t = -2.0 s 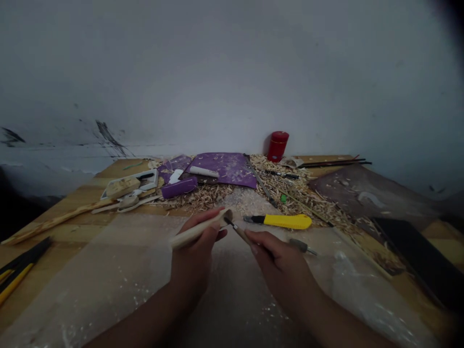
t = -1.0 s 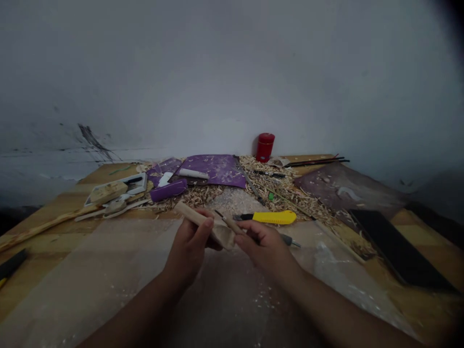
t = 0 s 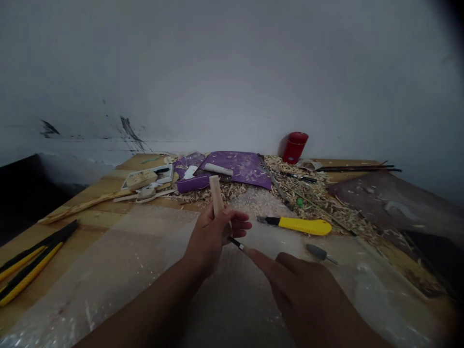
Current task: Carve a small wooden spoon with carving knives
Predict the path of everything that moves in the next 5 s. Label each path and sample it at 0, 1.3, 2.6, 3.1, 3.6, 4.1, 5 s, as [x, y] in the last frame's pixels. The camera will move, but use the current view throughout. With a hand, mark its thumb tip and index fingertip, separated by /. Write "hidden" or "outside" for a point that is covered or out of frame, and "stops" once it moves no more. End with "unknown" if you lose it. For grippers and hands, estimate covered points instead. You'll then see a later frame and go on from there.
small wooden spoon: [220, 207] [229, 216] [232, 212] [227, 216] [230, 209] [231, 216] [225, 213]
wooden-handled carving gouge: [246, 251] [251, 255] [250, 257] [243, 252] [251, 257] [245, 264] [253, 253]
left hand: [232, 206]/[235, 212] [235, 209]/[241, 225] [240, 212]/[242, 225] [230, 206]/[236, 222] [239, 211]/[240, 224] [234, 212]/[239, 234] [231, 211]/[236, 223]
right hand: [275, 278]/[247, 253] [266, 276]/[250, 259] [271, 276]/[249, 260] [266, 272]/[246, 257] [276, 280]/[252, 262] [270, 287]/[246, 268] [275, 270]/[249, 254]

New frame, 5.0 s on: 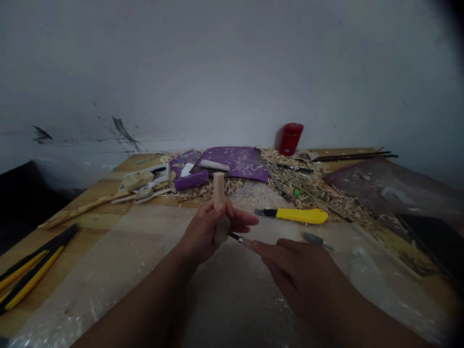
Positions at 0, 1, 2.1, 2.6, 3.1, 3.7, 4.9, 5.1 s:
small wooden spoon: [220, 207] [227, 208] [232, 216] [231, 214] [227, 208] [228, 214] [217, 208] [221, 209]
wooden-handled carving gouge: [249, 245] [242, 255] [242, 257] [240, 256] [236, 251] [241, 258] [245, 252] [244, 250]
left hand: [225, 205]/[232, 216] [229, 209]/[236, 225] [237, 220]/[239, 232] [238, 218]/[239, 228] [234, 213]/[235, 227] [233, 219]/[235, 233] [219, 202]/[228, 218] [225, 207]/[230, 222]
right hand: [271, 259]/[246, 245] [260, 271]/[241, 271] [268, 280]/[246, 267] [264, 282]/[241, 262] [255, 275]/[239, 263] [261, 271]/[237, 271] [255, 258]/[238, 250] [261, 264]/[237, 255]

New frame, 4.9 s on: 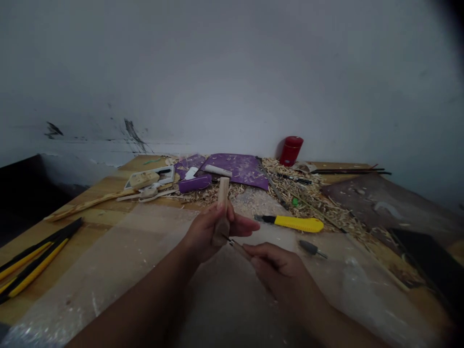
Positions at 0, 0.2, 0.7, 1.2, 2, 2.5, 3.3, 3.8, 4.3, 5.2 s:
small wooden spoon: [222, 210] [226, 211] [232, 215] [232, 215] [223, 212] [233, 212] [211, 189] [262, 237] [257, 212] [252, 221]
wooden-handled carving gouge: [245, 253] [245, 251] [243, 257] [238, 255] [247, 248] [245, 250] [269, 221] [283, 218] [287, 217] [276, 223]
left hand: [225, 205]/[232, 220] [229, 209]/[233, 224] [239, 222]/[238, 234] [238, 219]/[238, 232] [227, 205]/[233, 219] [240, 215]/[242, 227] [219, 198]/[213, 191] [265, 246]/[255, 234] [251, 205]/[247, 201] [245, 213]/[248, 211]
right hand: [255, 259]/[239, 251] [260, 265]/[238, 254] [262, 273]/[244, 272] [256, 276]/[238, 255] [262, 261]/[245, 249] [260, 266]/[242, 265] [269, 224]/[267, 213] [270, 221]/[265, 215] [275, 221]/[271, 213] [263, 232]/[257, 229]

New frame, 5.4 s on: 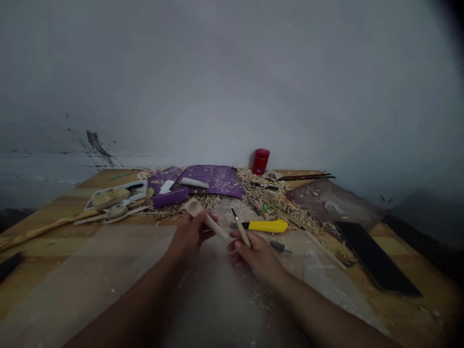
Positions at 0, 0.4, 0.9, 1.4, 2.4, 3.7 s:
small wooden spoon: [210, 222] [169, 214] [171, 232] [177, 121] [138, 282] hidden
wooden-handled carving gouge: [243, 233] [238, 235] [226, 222] [208, 203] [279, 221] [324, 234]
yellow utility knife: [262, 226] [262, 226] [262, 226] [262, 226] [262, 226] [328, 227]
left hand: [207, 212]/[210, 216] [174, 202]/[177, 207] [186, 212]/[178, 215] [167, 102]/[178, 113] [156, 286]/[152, 283] unknown

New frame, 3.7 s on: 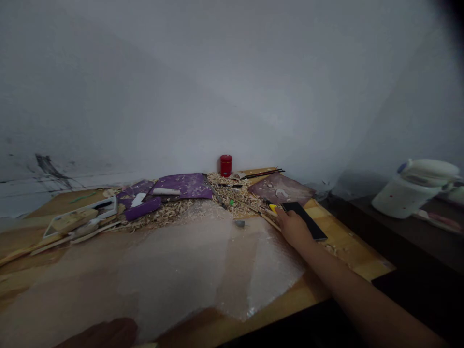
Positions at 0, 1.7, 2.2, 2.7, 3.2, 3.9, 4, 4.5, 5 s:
small wooden spoon: hidden [126, 89] [133, 193] [139, 269] [143, 327] [188, 237] [184, 235] [179, 234] [179, 236]
wooden-handled carving gouge: [273, 214] [255, 163] [297, 153] [289, 306] [275, 250] [214, 197] [208, 207] [198, 229] [189, 234]
yellow utility knife: [274, 208] [278, 219] stops
translucent bubble wrap sheet: [174, 271] [142, 157] [160, 154] [155, 293] [187, 261] stops
gray grinding stone bit: [240, 223] [254, 170] [282, 153] [273, 229] [268, 269] [219, 216] stops
right hand: [277, 220]/[277, 212] [263, 171]/[257, 169] [292, 162]/[283, 145] [299, 304]/[280, 296] [271, 263]/[264, 266] [213, 208]/[213, 203] [207, 215]/[205, 210] [206, 236]/[196, 226] [205, 244]/[190, 233]

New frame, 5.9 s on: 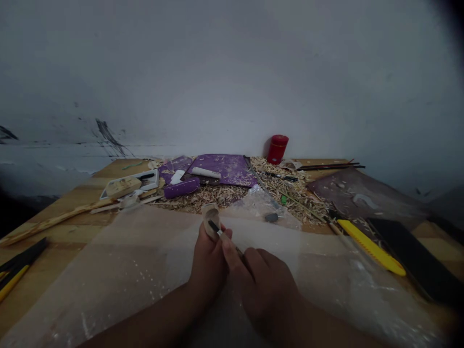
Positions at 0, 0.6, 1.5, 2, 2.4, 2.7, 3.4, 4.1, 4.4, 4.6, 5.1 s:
small wooden spoon: [212, 232] [216, 231] [216, 235] [210, 235] [214, 236] [218, 237] [212, 234] [220, 237] [216, 234] [214, 233] [209, 238]
wooden-handled carving gouge: [225, 240] [227, 233] [229, 245] [223, 245] [233, 240] [237, 246] [226, 240] [232, 244] [227, 244] [225, 245] [220, 246]
left hand: [232, 230]/[223, 231] [236, 229]/[227, 235] [239, 236]/[227, 238] [234, 235]/[222, 236] [236, 233]/[225, 237] [242, 240]/[229, 242] [237, 234]/[225, 238] [241, 240]/[227, 240] [237, 237]/[225, 237] stops
right hand: [238, 268]/[224, 240] [243, 256]/[227, 232] [251, 271]/[231, 247] [237, 273]/[223, 249] [249, 259]/[230, 237] [257, 268]/[232, 248] [241, 260]/[225, 237] [251, 267]/[230, 248] [240, 270]/[222, 247] [239, 271]/[222, 247] [241, 274]/[223, 250]

